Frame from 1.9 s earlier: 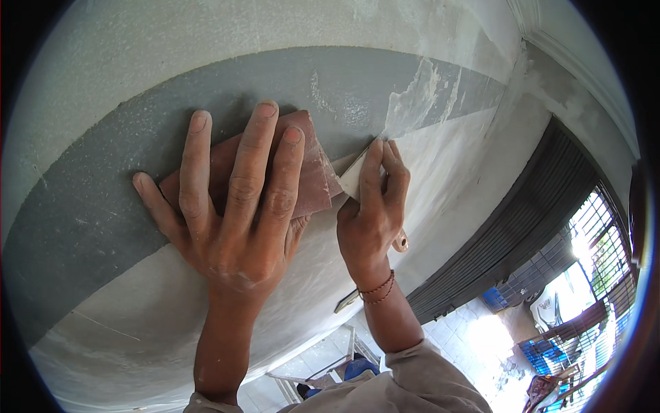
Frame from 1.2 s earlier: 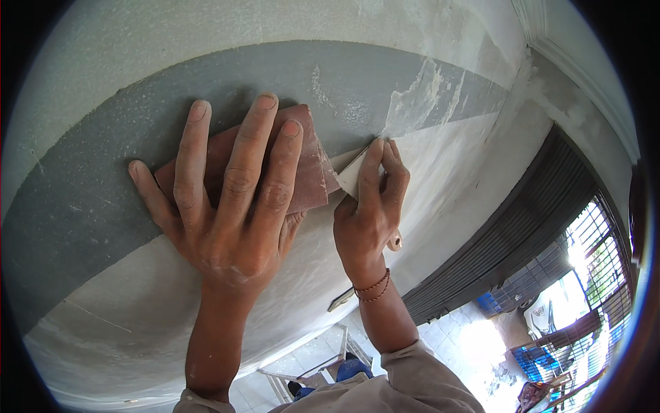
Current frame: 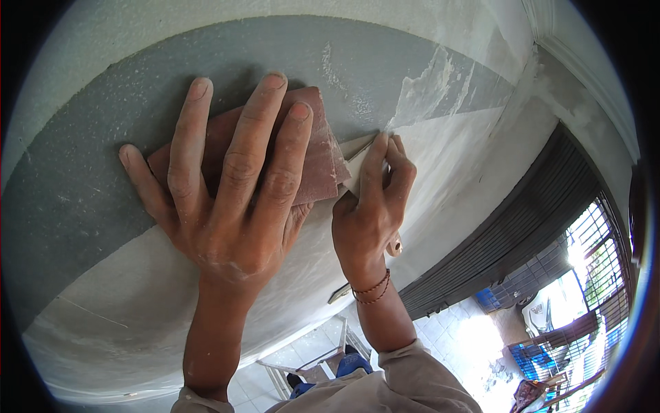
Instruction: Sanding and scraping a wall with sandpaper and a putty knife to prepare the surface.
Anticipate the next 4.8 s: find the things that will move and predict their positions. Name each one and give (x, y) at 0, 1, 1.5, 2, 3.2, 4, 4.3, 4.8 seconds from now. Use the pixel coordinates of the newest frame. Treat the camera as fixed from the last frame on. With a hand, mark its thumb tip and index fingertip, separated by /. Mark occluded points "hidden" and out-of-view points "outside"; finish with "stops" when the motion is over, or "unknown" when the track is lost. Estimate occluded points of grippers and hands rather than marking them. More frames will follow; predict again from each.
folded reddish-brown sandpaper: (251, 154) (258, 153) (262, 152) (260, 152) (279, 125) (284, 127) (274, 127) (276, 130)
putty knife with wooden handle: (360, 178) (359, 170) (420, 252) hidden (392, 171) stops
right hand: (367, 187)/(379, 128) (362, 183)/(387, 121) (411, 250)/(411, 238) (343, 374)/(341, 358) (390, 138)/(383, 166) (392, 132)/(390, 165) stops

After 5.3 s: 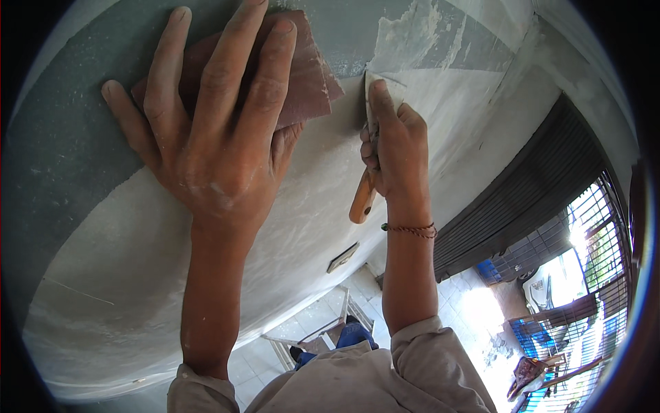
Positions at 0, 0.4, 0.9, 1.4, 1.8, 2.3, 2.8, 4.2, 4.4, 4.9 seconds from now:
folded reddish-brown sandpaper: (242, 77) (245, 77) (247, 78) (250, 78) (258, 85) (255, 85) (255, 79) (260, 88) (261, 87) hidden
putty knife with wooden handle: (377, 122) (379, 124) (380, 110) (388, 110) (388, 114) (387, 116) (390, 107) (384, 111) (386, 112) (395, 95)
right hand: (381, 83)/(373, 120) (381, 83)/(376, 119) (384, 73)/(377, 110) (387, 75)/(381, 112) (389, 78)/(382, 114) (389, 77)/(380, 115) (392, 66)/(380, 108) (391, 70)/(376, 107) (390, 72)/(375, 109) (403, 50)/(388, 88)

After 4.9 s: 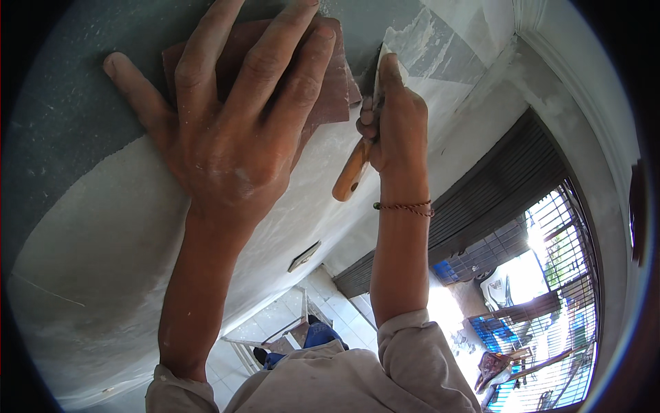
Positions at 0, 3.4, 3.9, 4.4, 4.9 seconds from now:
putty knife with wooden handle: (378, 98) (389, 89) (376, 96) (370, 92) (375, 96)
right hand: (393, 58)/(373, 91) (395, 60)/(382, 96) (381, 60)/(371, 98) (378, 60)/(363, 94) (374, 60)/(362, 91)

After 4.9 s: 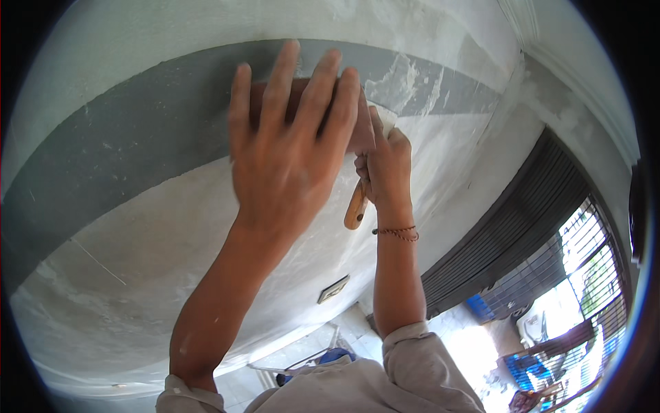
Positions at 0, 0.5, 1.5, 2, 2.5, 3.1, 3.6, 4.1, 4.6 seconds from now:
folded reddish-brown sandpaper: (304, 116) (298, 107) (304, 107) (303, 106) (305, 105) (307, 100) (321, 42) (286, 25) (352, 143)
putty knife with wooden handle: (377, 139) (378, 134) (379, 137) (375, 146) (372, 152) (379, 133) (396, 235) (399, 324) (364, 331)
left hand: (332, 127)/(348, 89) (324, 134)/(342, 84) (333, 120)/(335, 87) (331, 115)/(334, 83) (335, 116)/(336, 85) (329, 112)/(334, 82) (340, 68)/(380, 30) (313, 61)/(350, 32) (353, 169)/(379, 152)
right hand: (372, 108)/(367, 135) (377, 105)/(371, 132) (383, 102)/(371, 133) (377, 113)/(370, 144) (374, 121)/(371, 151) (377, 106)/(372, 136) (408, 205)/(406, 223) (409, 308)/(401, 320) (373, 311)/(369, 323)

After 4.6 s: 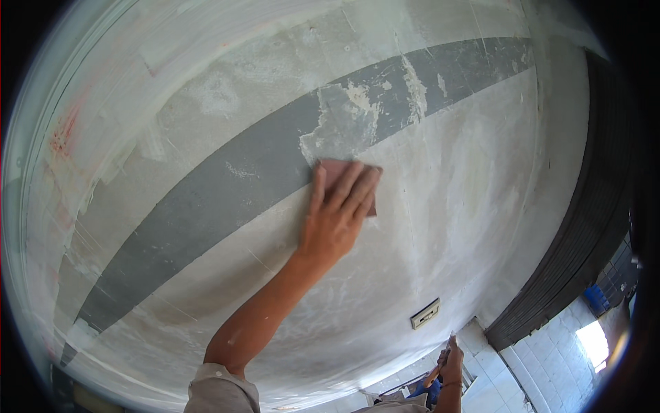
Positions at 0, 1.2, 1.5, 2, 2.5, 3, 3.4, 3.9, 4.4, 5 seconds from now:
folded reddish-brown sandpaper: (346, 187) (289, 169) (285, 171) (279, 168) (303, 180) (267, 136) (310, 188) (276, 124) (234, 189) (242, 186)
putty knife with wooden handle: (444, 357) (391, 160) (365, 140) (372, 146) (375, 141) (375, 144) (376, 147) (372, 144) (345, 155) (351, 147)
left hand: (359, 210)/(376, 185) (319, 187)/(321, 159) (314, 185)/(317, 157) (309, 182)/(312, 152) (326, 195)/(326, 170) (304, 161)/(303, 132) (324, 189)/(328, 168) (304, 141)/(308, 111) (263, 197)/(257, 166) (277, 198)/(267, 169)
right hand: (455, 336)/(450, 349) (382, 173)/(412, 124) (355, 146)/(361, 105) (366, 136)/(369, 109) (372, 129)/(377, 103) (372, 135)/(377, 108) (374, 138)/(378, 110) (372, 136)/(376, 109) (340, 176)/(341, 134) (341, 161)/(346, 130)

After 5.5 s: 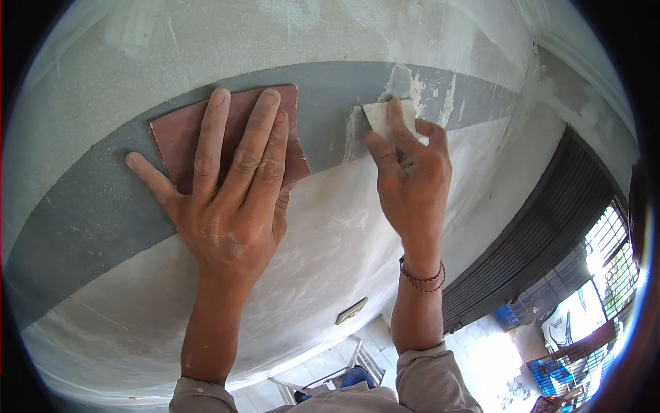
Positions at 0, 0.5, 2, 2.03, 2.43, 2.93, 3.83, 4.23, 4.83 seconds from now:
folded reddish-brown sandpaper: (230, 142) (234, 145) (239, 143) (238, 142) (239, 143) stops
putty knife with wooden handle: (393, 130) (389, 139) (385, 130) (387, 121) (381, 133) (389, 120) (382, 129) (386, 121) (414, 174)
left hand: (286, 166)/(286, 125) (286, 169)/(289, 127) (293, 164)/(296, 128) (293, 164)/(297, 128) (288, 165)/(297, 128) (296, 166)/(300, 127) (296, 162)/(302, 126) (298, 163)/(303, 128) (290, 164)/(295, 127)
right hand: (373, 140)/(391, 110) (368, 147)/(387, 116) (365, 145)/(385, 111) (366, 141)/(387, 107) (366, 146)/(384, 111) (372, 140)/(391, 108) (367, 142)/(387, 110) (370, 137)/(388, 104) (406, 176)/(418, 147)

